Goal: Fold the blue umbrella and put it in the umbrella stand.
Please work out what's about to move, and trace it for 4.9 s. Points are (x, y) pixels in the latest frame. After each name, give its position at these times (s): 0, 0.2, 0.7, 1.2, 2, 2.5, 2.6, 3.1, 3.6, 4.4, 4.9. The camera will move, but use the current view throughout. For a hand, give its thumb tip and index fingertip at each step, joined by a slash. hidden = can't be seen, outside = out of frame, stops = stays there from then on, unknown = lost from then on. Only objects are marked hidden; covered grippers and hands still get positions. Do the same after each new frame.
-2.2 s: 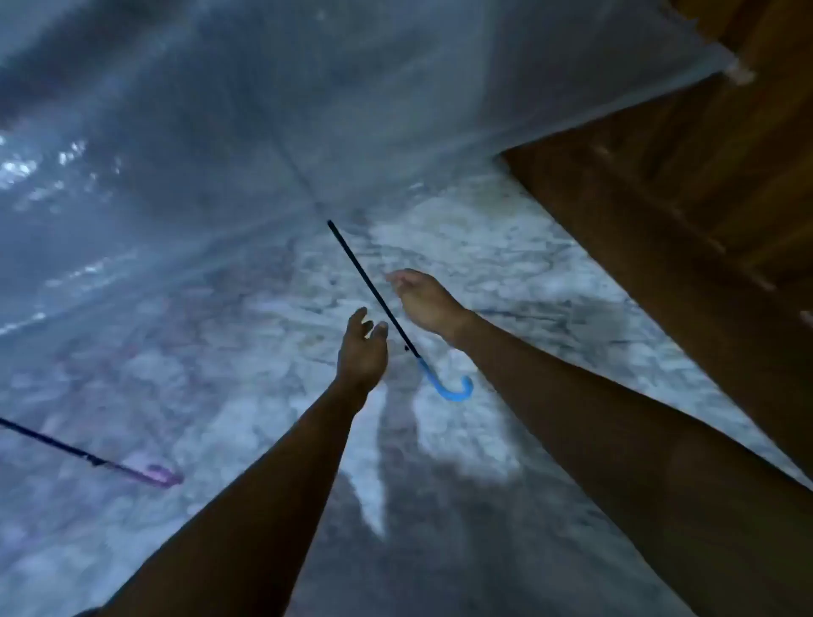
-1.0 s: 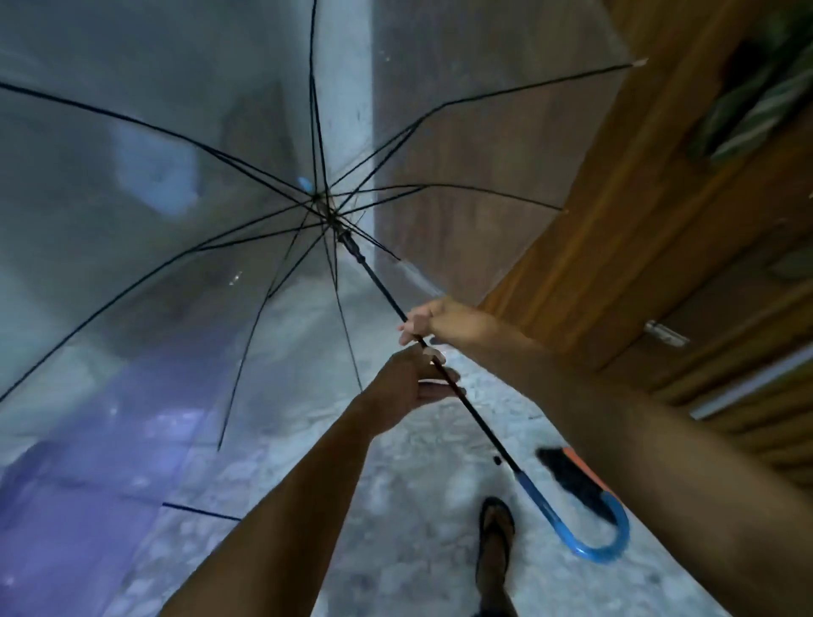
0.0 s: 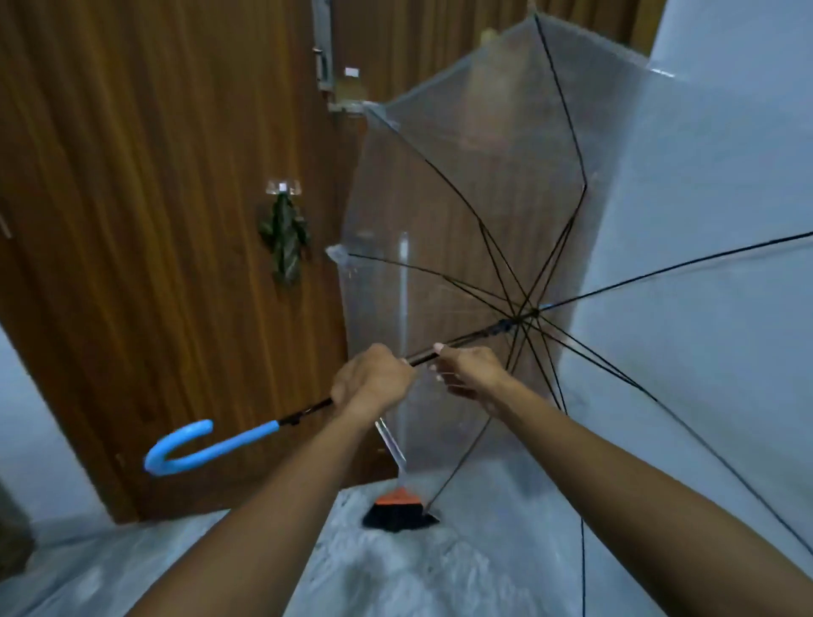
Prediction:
clear blue umbrella: (493, 331) (596, 323) outside outside outside (733, 213) (701, 229) (635, 223) (712, 142) (570, 224) (533, 305)
left hand: (404, 356)/(395, 382) (491, 353)/(460, 378) (587, 328)/(567, 362) (624, 290)/(617, 324) (636, 364)/(630, 377) (628, 323)/(642, 344) (619, 326)/(629, 333) (549, 302)/(558, 324) (590, 283)/(601, 316) (517, 275)/(565, 195) (546, 298)/(553, 259)
right hand: (435, 345)/(435, 365) (577, 319)/(557, 325) (787, 262)/(773, 271) (668, 257)/(657, 266) (702, 231)/(715, 242) (645, 256)/(641, 273) (622, 277)/(621, 293) (577, 328)/(551, 327) (651, 156)/(622, 186) (631, 293)/(607, 282) (603, 326)/(573, 247)

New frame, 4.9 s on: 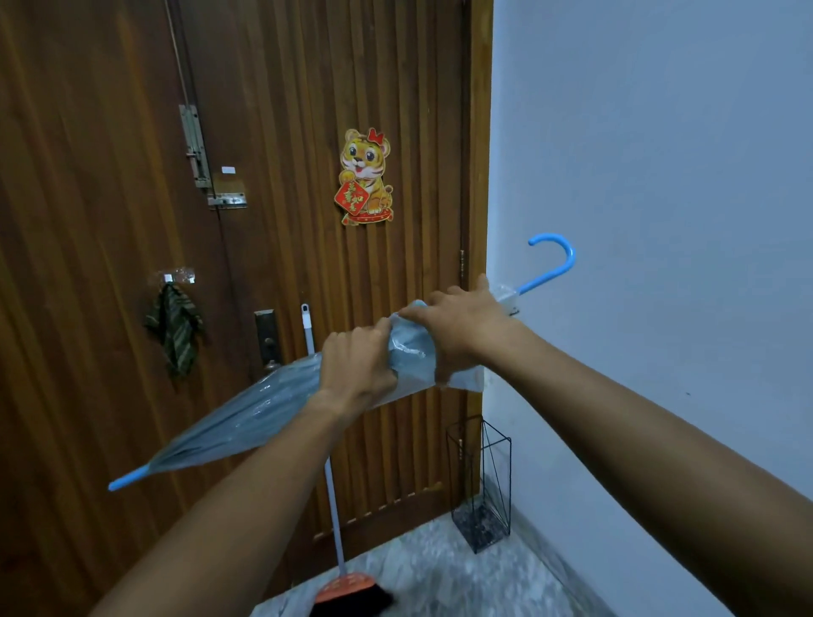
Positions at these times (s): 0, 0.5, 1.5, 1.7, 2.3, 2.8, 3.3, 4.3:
clear blue umbrella: (362, 371) (397, 353) (350, 373) (352, 377) (387, 391) (382, 399) (361, 405) (367, 380)
left hand: (389, 360)/(390, 325) (408, 380)/(391, 305) (352, 358)/(341, 328) (353, 357)/(343, 331) (418, 354)/(409, 334) (414, 365)/(403, 347) (372, 378)/(372, 358) (388, 353)/(356, 331)
right hand: (431, 379)/(403, 313) (422, 313)/(404, 291) (439, 309)/(427, 327) (444, 289)/(420, 315) (414, 285)/(411, 288) (403, 289)/(396, 309) (403, 310)/(399, 273) (420, 316)/(408, 340)

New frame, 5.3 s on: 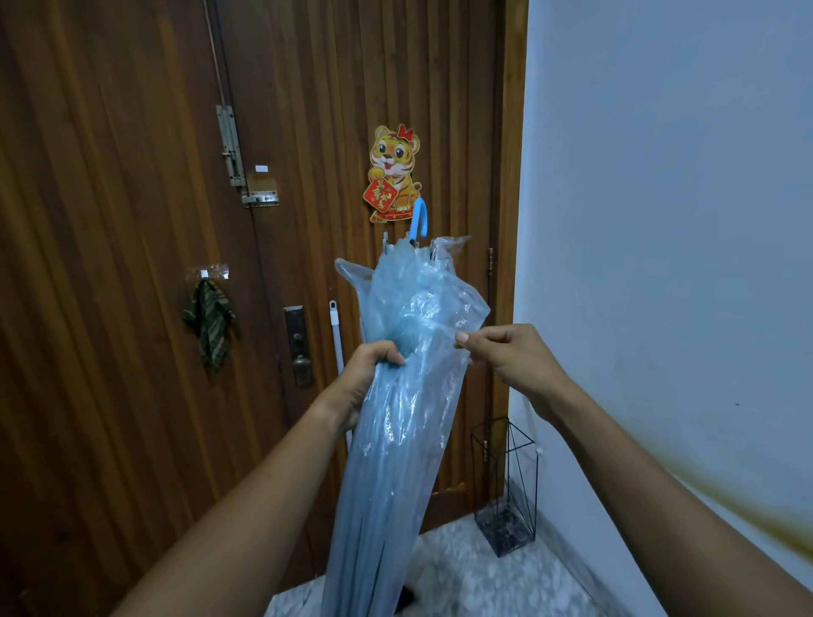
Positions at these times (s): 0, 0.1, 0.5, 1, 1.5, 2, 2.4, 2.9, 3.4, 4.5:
clear blue umbrella: (400, 388) (402, 389) (401, 390) (399, 394) (396, 397) (409, 388) (426, 388) (422, 388) (401, 384) (402, 396)
left hand: (405, 368)/(411, 367) (402, 369)/(413, 371) (407, 368)/(419, 363) (405, 371)/(411, 366) (398, 367)/(408, 363) (409, 368)/(430, 347) (431, 360)/(449, 353) (462, 409)/(437, 368) (412, 411)/(412, 395) (420, 416)/(420, 391)
right hand: (461, 327)/(456, 346) (470, 318)/(459, 343) (460, 330)/(459, 333) (468, 325)/(472, 326) (471, 324)/(464, 320) (455, 330)/(465, 347) (441, 329)/(443, 336) (422, 338)/(439, 346) (455, 344)/(469, 355) (418, 355)/(426, 364)

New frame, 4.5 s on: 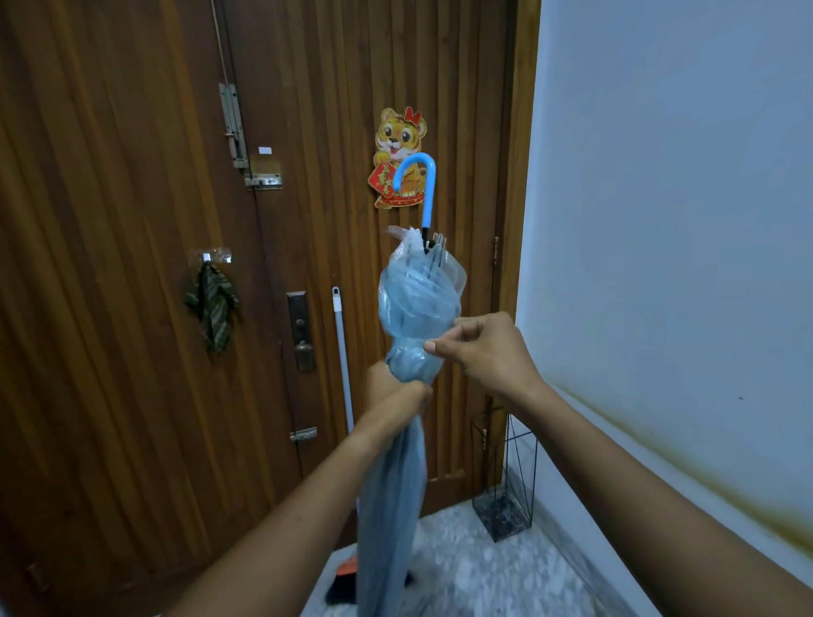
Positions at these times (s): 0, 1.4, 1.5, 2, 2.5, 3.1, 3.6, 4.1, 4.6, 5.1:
clear blue umbrella: (406, 382) (428, 389) (420, 391) (418, 386) (421, 390) (410, 390) (413, 391) (412, 391) (432, 392) (509, 362)
left hand: (424, 402)/(425, 377) (468, 404)/(453, 372) (449, 400)/(440, 381) (426, 402)/(449, 388) (445, 399)/(440, 383) (417, 408)/(433, 398) (399, 328)/(439, 338) (399, 329)/(444, 345) (419, 331)/(462, 348) (494, 304)/(539, 322)
right hand: (423, 341)/(431, 350) (432, 343)/(446, 353) (427, 348)/(437, 358) (440, 341)/(445, 349) (411, 351)/(423, 359) (440, 347)/(445, 355) (419, 348)/(414, 345) (423, 350)/(422, 350) (443, 352)/(444, 354) (519, 320)/(514, 315)

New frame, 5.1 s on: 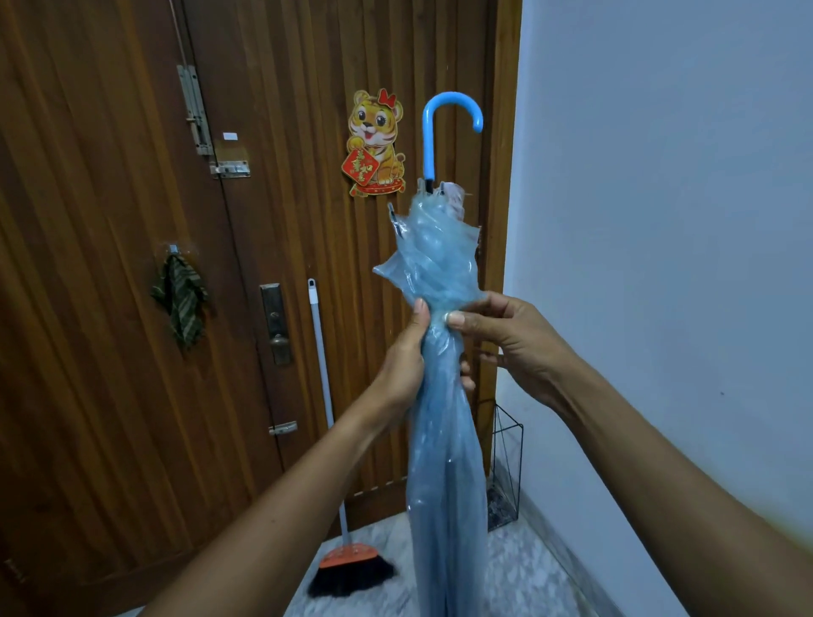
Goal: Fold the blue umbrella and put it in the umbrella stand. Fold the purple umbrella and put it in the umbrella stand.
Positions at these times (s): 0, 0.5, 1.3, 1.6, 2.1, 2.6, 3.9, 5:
clear blue umbrella: (441, 363) (455, 316) (487, 306) (496, 347) (493, 393) (485, 375) hidden hidden
left hand: (426, 299)/(477, 318) (449, 306)/(454, 297) (487, 306)/(488, 307) (491, 360)/(493, 359) (495, 393)/(492, 399) (444, 381)/(445, 382) outside outside
right hand: (450, 317)/(451, 311) (464, 300)/(465, 293) (492, 312)/(495, 303) (497, 356)/(502, 347) (495, 405)/(498, 403) (458, 386)/(463, 389) outside outside

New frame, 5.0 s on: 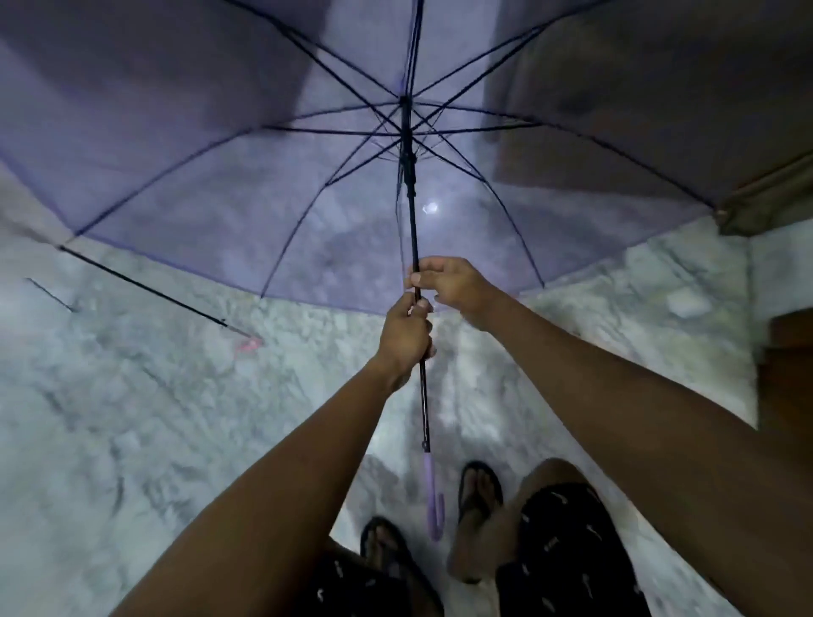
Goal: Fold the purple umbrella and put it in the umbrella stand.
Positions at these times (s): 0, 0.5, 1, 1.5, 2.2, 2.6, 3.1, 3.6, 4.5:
left hand: (420, 303)/(427, 315) outside unknown
right hand: (418, 283)/(411, 280) outside unknown

